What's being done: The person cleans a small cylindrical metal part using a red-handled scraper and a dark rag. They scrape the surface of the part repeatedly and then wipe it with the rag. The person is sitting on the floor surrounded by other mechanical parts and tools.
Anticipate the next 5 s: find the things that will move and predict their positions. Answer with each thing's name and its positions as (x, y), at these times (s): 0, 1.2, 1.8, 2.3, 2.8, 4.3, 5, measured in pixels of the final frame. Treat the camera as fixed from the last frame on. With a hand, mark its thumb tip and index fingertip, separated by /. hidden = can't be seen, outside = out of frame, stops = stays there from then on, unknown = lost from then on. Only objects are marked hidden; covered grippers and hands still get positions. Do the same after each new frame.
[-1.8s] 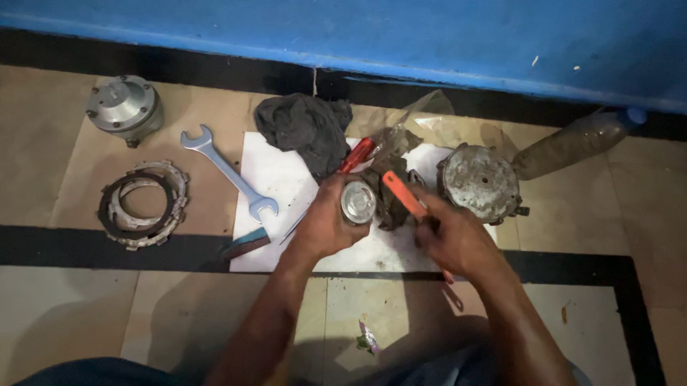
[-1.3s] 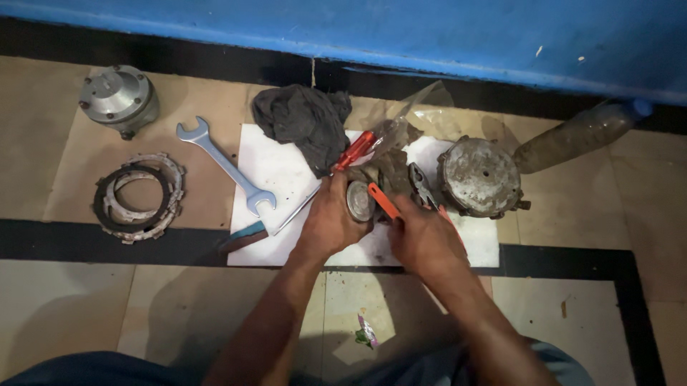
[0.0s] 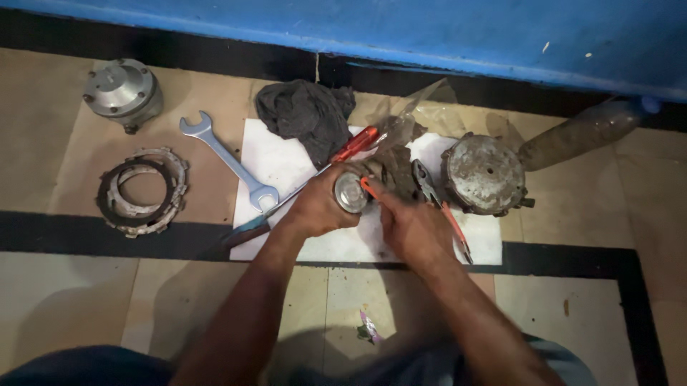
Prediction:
orange-red hacksaw blade scraper: (374, 191) (448, 248) (446, 246) (447, 249) hidden (497, 321) (440, 259)
right hand: (388, 206)/(373, 181) (387, 218)/(374, 188) (384, 213)/(367, 184) (382, 212)/(366, 186) (400, 186)/(403, 168) (445, 196)/(433, 189) (373, 209)/(376, 200)

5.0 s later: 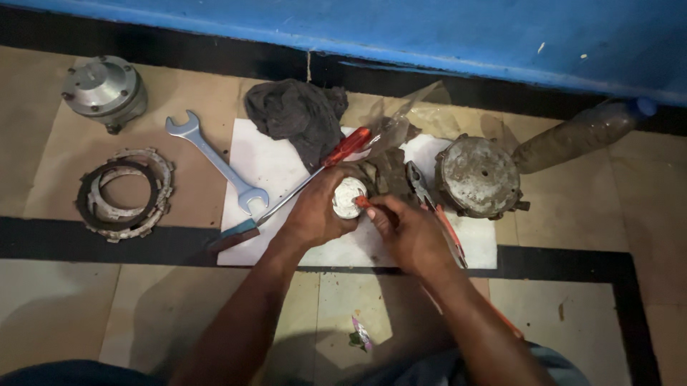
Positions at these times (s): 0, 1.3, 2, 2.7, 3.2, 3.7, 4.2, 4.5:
orange-red hacksaw blade scraper: (438, 265) (461, 243) (436, 216) (447, 229) (451, 228) (452, 224) (443, 227) (445, 232)
left hand: (360, 220)/(360, 175) (367, 213)/(347, 169) (350, 227)/(353, 181) stops
right hand: (369, 212)/(372, 203) (377, 199)/(380, 182) (369, 200)/(364, 179) (370, 204)/(362, 188) stops

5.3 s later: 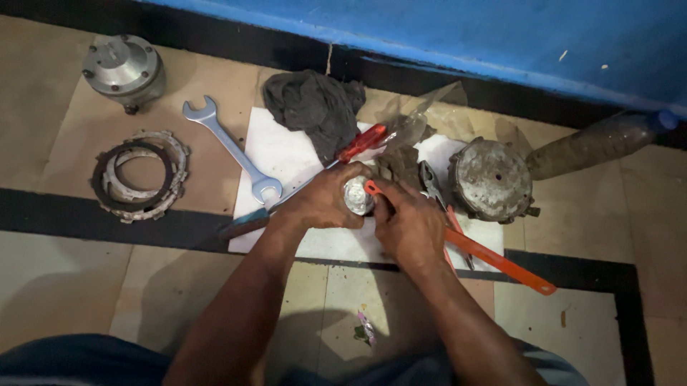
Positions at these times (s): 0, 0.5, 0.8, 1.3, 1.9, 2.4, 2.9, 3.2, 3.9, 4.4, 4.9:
small cylindrical metal piston: (360, 195) (358, 193) (358, 194) (359, 191) (359, 194) (357, 192) (358, 193) (359, 195) (359, 193) (355, 168) (361, 187)
orange-red hacksaw blade scraper: (456, 238) (451, 230) (455, 238) (457, 230) (461, 237) (449, 256) (451, 254) (453, 255) (468, 265) (497, 197) (471, 102)
left hand: (360, 223)/(372, 174) (359, 224)/(373, 172) (361, 222)/(373, 175) (359, 222)/(374, 171) (361, 222)/(373, 175) (360, 220)/(372, 174) (357, 223)/(369, 175) (358, 224)/(369, 175) (362, 221)/(372, 177) (370, 196)/(353, 135) (373, 215)/(358, 166)
right hand: (378, 196)/(375, 177) (378, 198)/(375, 179) (379, 198)/(376, 180) (381, 199)/(377, 179) (381, 196)/(377, 176) (377, 197)/(377, 179) (378, 198)/(377, 181) (378, 199)/(375, 181) (390, 201)/(392, 182) (547, 158)/(584, 106) (397, 176)/(391, 175)

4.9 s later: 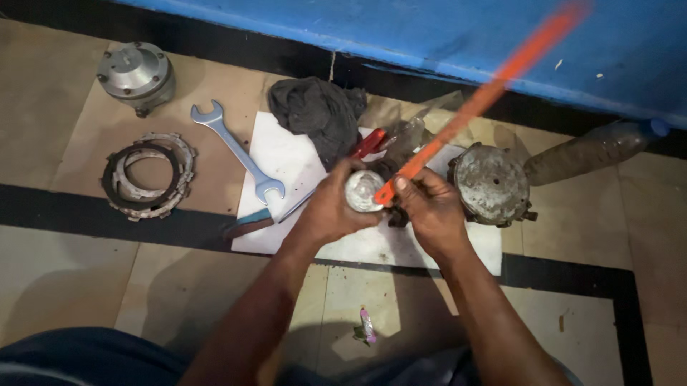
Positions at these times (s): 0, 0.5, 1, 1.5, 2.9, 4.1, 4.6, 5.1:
small cylindrical metal piston: (365, 191) (363, 206) (363, 207) (360, 207) (360, 205) (360, 206) (359, 200) (363, 204)
orange-red hacksaw blade scraper: (472, 109) (483, 189) (490, 191) (487, 194) (487, 191) (485, 197) (499, 190) (489, 177)
left hand: (376, 218)/(362, 171) (354, 235)/(371, 191) (353, 234)/(367, 182) (353, 233)/(367, 181) (352, 232)/(370, 177) (354, 232)/(371, 177) (354, 226)/(369, 180) (351, 231)/(376, 188)
right hand: (400, 181)/(394, 179) (391, 195)/(388, 191) (385, 196)/(384, 190) (382, 196)/(382, 188) (381, 195)/(379, 189) (379, 196)/(379, 189) (387, 196)/(384, 186) (387, 202)/(383, 195)

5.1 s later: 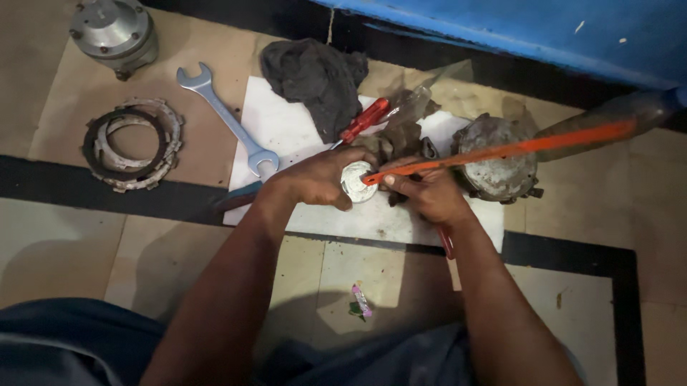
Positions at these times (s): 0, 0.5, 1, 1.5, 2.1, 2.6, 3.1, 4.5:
orange-red hacksaw blade scraper: (494, 152) (485, 152) (492, 149) (486, 157) (489, 153) (493, 153) (487, 152) (514, 168)
right hand: (385, 179)/(381, 172) (374, 191)/(371, 185) (384, 179)/(379, 174) (380, 183)/(375, 175) (375, 188)/(370, 183) (378, 182)/(374, 178) (385, 178)/(378, 174) (385, 171)/(388, 159)

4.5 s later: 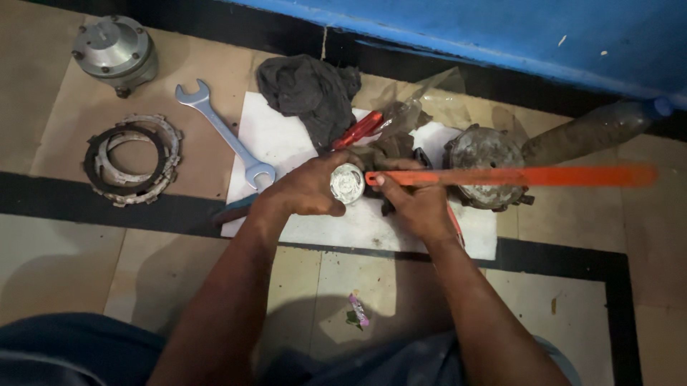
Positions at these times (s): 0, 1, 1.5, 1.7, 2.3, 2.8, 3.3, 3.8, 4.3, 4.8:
small cylindrical metal piston: (347, 183) (355, 180) (354, 181) (356, 184) (365, 186) (365, 185) (360, 179) (359, 184) (365, 188) (371, 188)
orange-red hacksaw blade scraper: (505, 176) (465, 218) (430, 193) (505, 156) (461, 128) (485, 103) (487, 161) (441, 278) (416, 127) (471, 91)
left hand: (340, 212)/(357, 166) (353, 209)/(365, 154) (352, 210)/(369, 158) (350, 214)/(362, 165) (358, 210)/(371, 166) (361, 211)/(379, 164) (358, 210)/(369, 158) (357, 211)/(372, 158) (359, 208)/(372, 170) (366, 209)/(376, 170)

